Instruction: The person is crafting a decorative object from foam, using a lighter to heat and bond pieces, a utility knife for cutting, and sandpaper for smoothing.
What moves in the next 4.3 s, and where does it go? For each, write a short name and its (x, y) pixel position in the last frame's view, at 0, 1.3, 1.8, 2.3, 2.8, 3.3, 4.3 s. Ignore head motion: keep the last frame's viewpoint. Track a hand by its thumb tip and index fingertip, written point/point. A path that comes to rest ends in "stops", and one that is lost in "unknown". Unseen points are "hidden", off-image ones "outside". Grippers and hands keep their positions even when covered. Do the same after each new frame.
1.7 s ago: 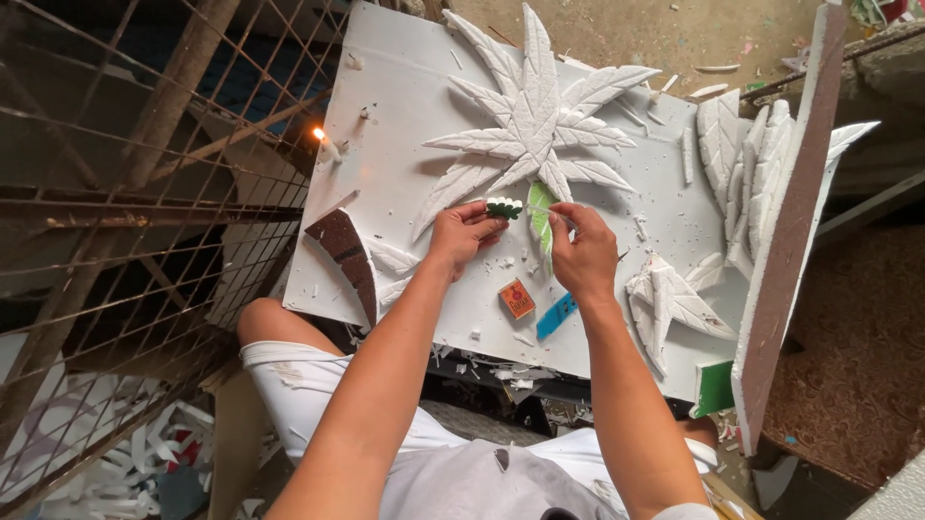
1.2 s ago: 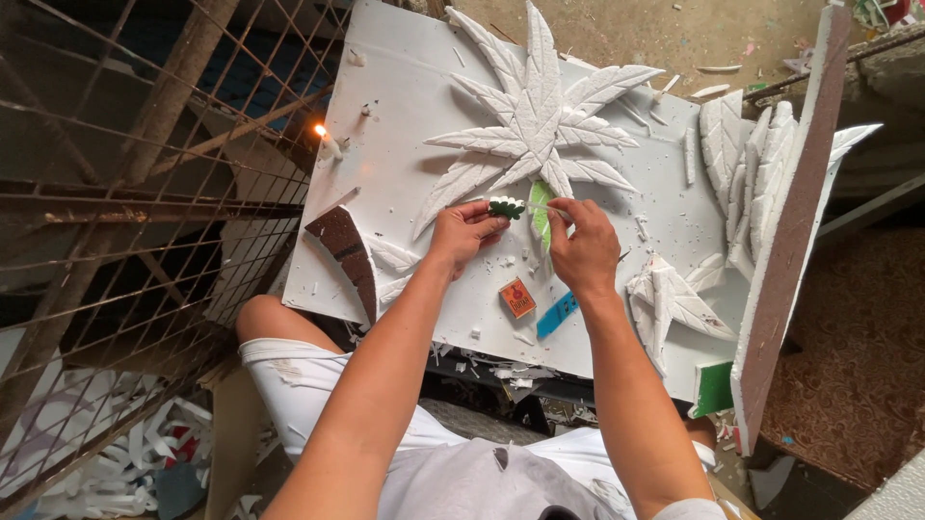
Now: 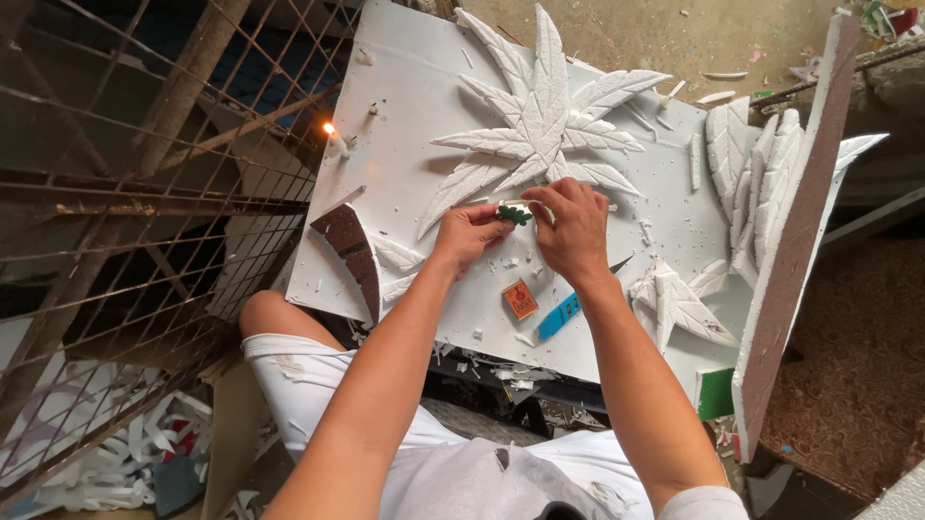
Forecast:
translucent glue stick: hidden hidden hidden hidden (670, 178) (670, 204) (670, 204)
right hand: (534, 205)/(525, 199) (531, 204)/(525, 199) (532, 199)/(523, 202) (594, 169)/(579, 163) (672, 194)/(674, 180) (565, 226)/(599, 193) (538, 243)/(567, 205)

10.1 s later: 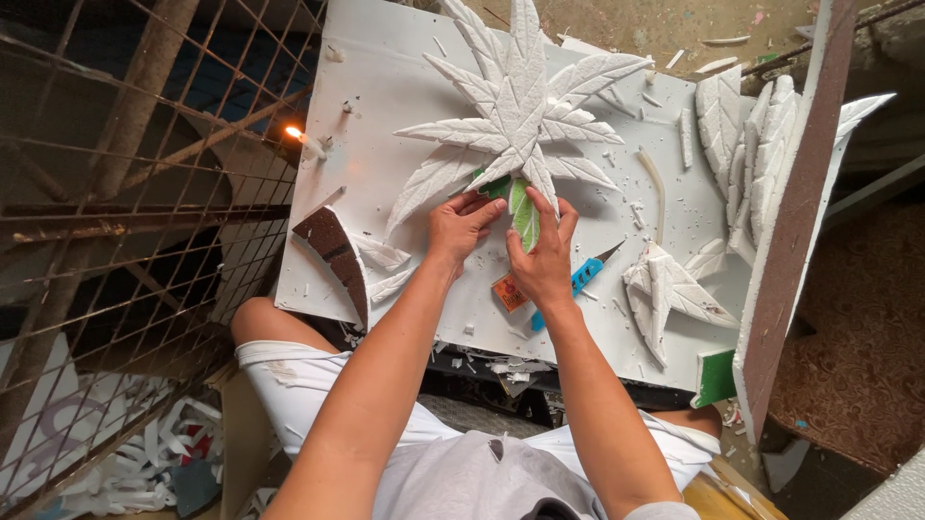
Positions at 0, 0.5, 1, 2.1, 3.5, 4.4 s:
small dark green foam leaf: (494, 186) (493, 184) (514, 181) stops
light green foam leaf: (523, 217) (522, 216) (539, 194) (539, 220) stops
large white foam palm crown: (520, 121) (518, 120) (539, 120) stops
long brown foam trunk: (793, 217) (793, 217) (793, 217) (793, 217) (793, 217) (834, 191)
left hand: (509, 201)/(489, 191) (504, 195)/(489, 192) (480, 228)/(478, 221) (472, 246)/(475, 232) (469, 252)/(475, 238) (468, 255)/(474, 234)
right hand: (511, 237)/(529, 191) (511, 235)/(528, 191) (526, 214)/(545, 168) (486, 273)/(480, 241) (599, 339)/(600, 333) (780, 281)/(861, 264)

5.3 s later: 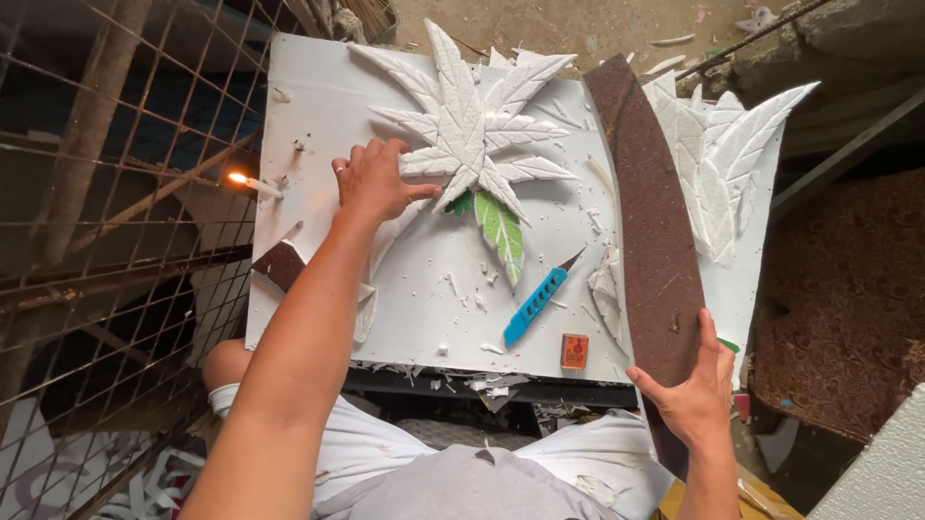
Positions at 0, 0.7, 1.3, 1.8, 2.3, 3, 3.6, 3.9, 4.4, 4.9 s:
small dark green foam leaf: (460, 204) (479, 187) (528, 141) (521, 148) (520, 150) (598, 188) (639, 170) (679, 171) (678, 167) (686, 168)
light green foam leaf: (500, 234) (534, 205) (596, 151) (584, 157) (584, 157) (664, 195) (701, 165) (743, 162) (739, 153) (746, 152)
large white foam palm crown: (462, 137) (469, 115) (502, 60) (493, 68) (493, 69) (578, 118) (611, 114) (646, 121) stops
long brown foam trunk: (661, 260) (674, 302) (630, 300) (604, 300) (587, 299) (467, 282) stops
small white foam leaf cluster: (607, 289) (607, 289) (607, 289) (607, 289) (607, 289) (607, 289) (622, 297) (615, 304) (650, 359) (830, 211)
left hand: (441, 188)/(409, 152) (436, 172)/(423, 165) (469, 132)/(451, 126) (465, 138)/(443, 128) (466, 138)/(443, 127) (550, 180)/(529, 167) (599, 173)/(571, 165) (637, 174)/(607, 173) (633, 184)/(607, 179) (614, 165)/(610, 179)
right hand: (633, 371)/(706, 310) (730, 366)/(753, 342) (686, 341)/(690, 329) (658, 329)/(661, 317) (640, 324)/(642, 308) (547, 318)/(562, 291) (605, 324)/(627, 274) (611, 337)/(627, 285) (655, 403)/(654, 336) (779, 246)/(829, 214)

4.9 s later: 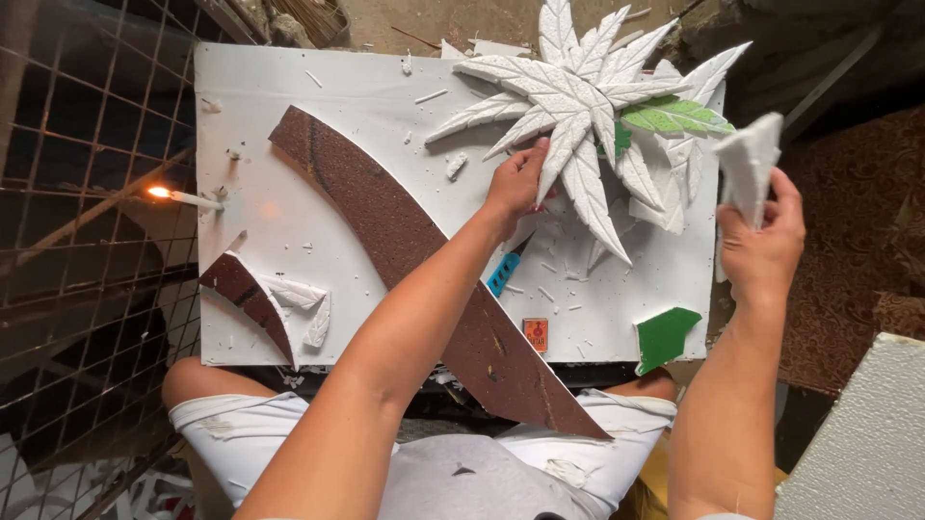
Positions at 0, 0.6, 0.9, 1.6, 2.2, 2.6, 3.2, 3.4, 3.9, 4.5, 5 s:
translucent glue stick: hidden hidden hidden (518, 286) (464, 311) (457, 309) (370, 323) (373, 329) (581, 298) (672, 315) (668, 313)
orange matchbox: (535, 334) (535, 334) (535, 334) (535, 334) (541, 312) (473, 315) (413, 355) (407, 365) (573, 341) (666, 372) (669, 370)
small white foam leaf cluster: (749, 166) (689, 225) (688, 225) (677, 250) stops
short curved brown foam piece with white scraps: (250, 298) (250, 298) (250, 298) (250, 298) (250, 298) (250, 298) (244, 290) (241, 287) (298, 297) (589, 271) (607, 267)
left hand: (545, 142)/(549, 157) (557, 252)/(573, 220) (557, 243)/(557, 229) (483, 333)/(488, 331) (453, 325)/(451, 314) (445, 327)/(446, 312) (314, 320)/(254, 297) (343, 322)/(293, 277) (375, 335)/(337, 298) (618, 344)/(615, 301) (609, 333)/(609, 314)
right hand: (717, 208)/(761, 171) (657, 243)/(712, 225) (666, 246)/(722, 230) (587, 311)/(598, 303) (524, 317)/(533, 297) (477, 307)/(467, 279) (386, 360)/(389, 347) (378, 374)/(385, 360) (554, 334)/(561, 322) (641, 349)/(654, 343) (650, 350)/(658, 340)

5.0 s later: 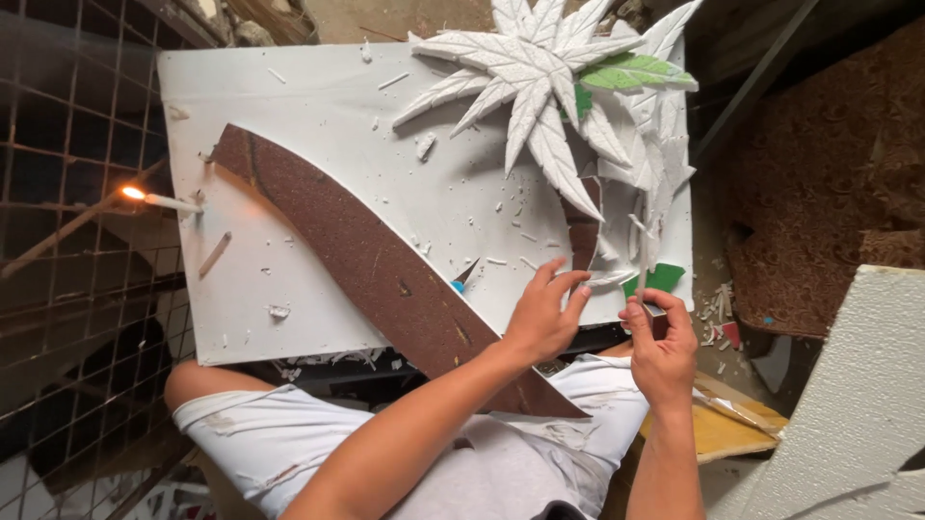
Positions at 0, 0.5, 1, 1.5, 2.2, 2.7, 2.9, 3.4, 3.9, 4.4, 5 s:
translucent glue stick: (642, 264) (392, 340) hidden hidden hidden hidden hidden hidden hidden hidden hidden
orange matchbox: (653, 324) (542, 326) (557, 356) (531, 334) (267, 298) stops
long brown foam trunk: (386, 276) (386, 276) (386, 276) (386, 276) (383, 273) (418, 226) (491, 183) (553, 277) (353, 89) (335, 100) (346, 105)
blue utility knife: (458, 286) (458, 286) (458, 286) (458, 286) (458, 286) (458, 286) (458, 286) (458, 286) (458, 286) (438, 312) (469, 280)
left hand: (589, 292)/(589, 275) (379, 361)/(384, 350) (349, 384)/(348, 385) (347, 373)/(353, 367) (335, 338)/(336, 335) (346, 298)/(353, 298) (345, 290)/(344, 280) (363, 307)/(319, 257) (365, 275)/(290, 250) (364, 270)/(304, 253) (363, 277)/(327, 249)
right hand: (630, 304)/(637, 294) (534, 338)/(527, 312) (556, 374)/(548, 350) (507, 357)/(514, 328) (416, 326)/(427, 278) (475, 307)/(496, 270) (587, 281)/(593, 255) (595, 243)/(581, 218) (413, 345)/(414, 313) (423, 347)/(429, 329) (486, 309)/(483, 279)

